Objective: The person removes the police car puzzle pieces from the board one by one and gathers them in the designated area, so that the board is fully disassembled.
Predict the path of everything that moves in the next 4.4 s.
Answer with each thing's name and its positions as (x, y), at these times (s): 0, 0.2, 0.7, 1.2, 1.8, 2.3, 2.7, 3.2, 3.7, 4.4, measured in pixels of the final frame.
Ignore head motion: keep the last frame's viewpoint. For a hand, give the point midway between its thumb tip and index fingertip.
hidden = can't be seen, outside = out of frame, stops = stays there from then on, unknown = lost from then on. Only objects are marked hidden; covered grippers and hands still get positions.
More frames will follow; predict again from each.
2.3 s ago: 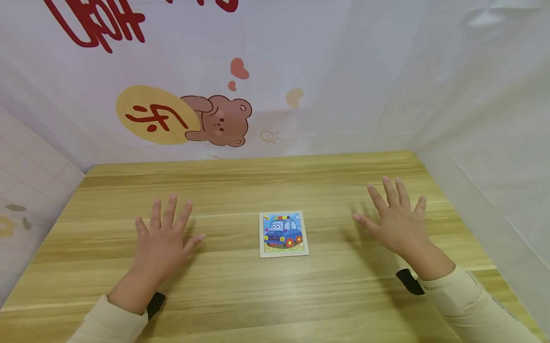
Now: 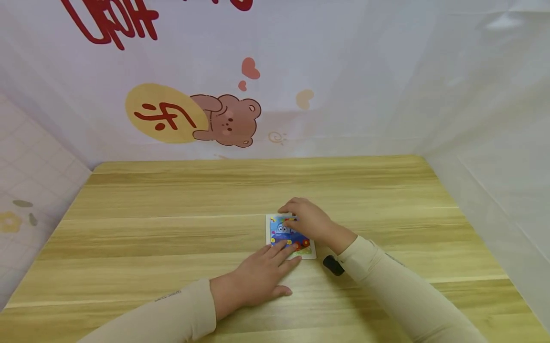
light blue corner puzzle piece with yellow mark: (275, 223) (275, 223) (275, 223) (275, 223) (275, 223) (275, 222) (283, 212) (302, 209) (315, 213) (323, 219)
right hand: (281, 221) (278, 222) (273, 223) (272, 224) (272, 224) (272, 222) (282, 210) (301, 207) (314, 210) (321, 217)

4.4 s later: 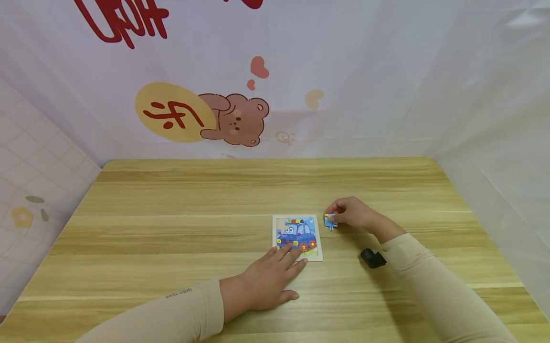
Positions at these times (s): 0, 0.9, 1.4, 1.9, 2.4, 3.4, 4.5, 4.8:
right hand: (328, 219) (330, 220) (330, 220) (321, 211) (306, 215) (294, 225) stops

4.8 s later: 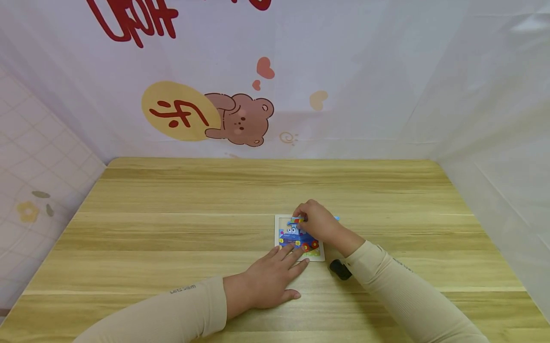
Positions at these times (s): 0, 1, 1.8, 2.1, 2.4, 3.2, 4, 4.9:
puzzle piece with police light bar: (297, 222) (297, 222) (309, 210) (318, 207) (328, 208) (349, 215) (354, 222) (354, 222)
right hand: (296, 224) (298, 225) (311, 211) (321, 208) (332, 208) (352, 215) (354, 221) (354, 222)

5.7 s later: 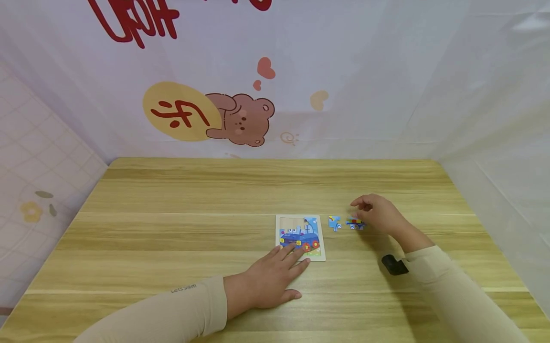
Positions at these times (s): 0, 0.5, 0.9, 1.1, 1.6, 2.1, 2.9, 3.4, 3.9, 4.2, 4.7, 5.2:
light blue corner puzzle piece with white star: (312, 224) (312, 224) (312, 224) (312, 224) (311, 223) (310, 223) (310, 221) (315, 216) (332, 209) (345, 206) (363, 208) (373, 217)
right hand: (354, 213) (337, 211) (320, 217) (316, 219) (310, 224) (309, 225) (310, 223) (315, 216) (331, 208) (344, 205) (362, 208) (371, 216)

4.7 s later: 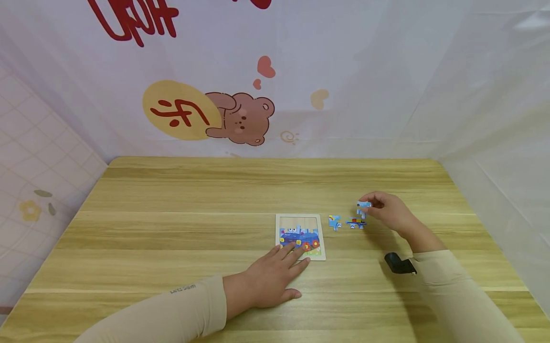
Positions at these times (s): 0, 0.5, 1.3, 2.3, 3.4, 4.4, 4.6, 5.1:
light blue corner puzzle piece with white star: (363, 208) (373, 216) (376, 223) (376, 224) hidden (377, 224) stops
right hand: (362, 207) (371, 215) (375, 223) (377, 224) (352, 210) (300, 222) (295, 227) (287, 233)

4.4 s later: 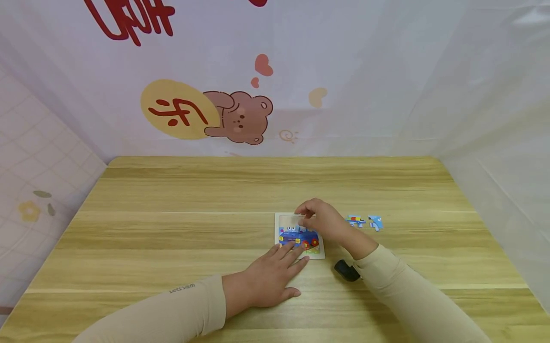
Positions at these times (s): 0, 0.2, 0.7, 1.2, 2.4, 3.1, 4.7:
dark blue puzzle piece with yellow headlight: (284, 235) (284, 235) (284, 235) (285, 234) (302, 221) (329, 227) (337, 242)
right hand: (299, 220) (294, 226) (286, 232) (285, 234) (303, 218) (331, 225) (339, 241)

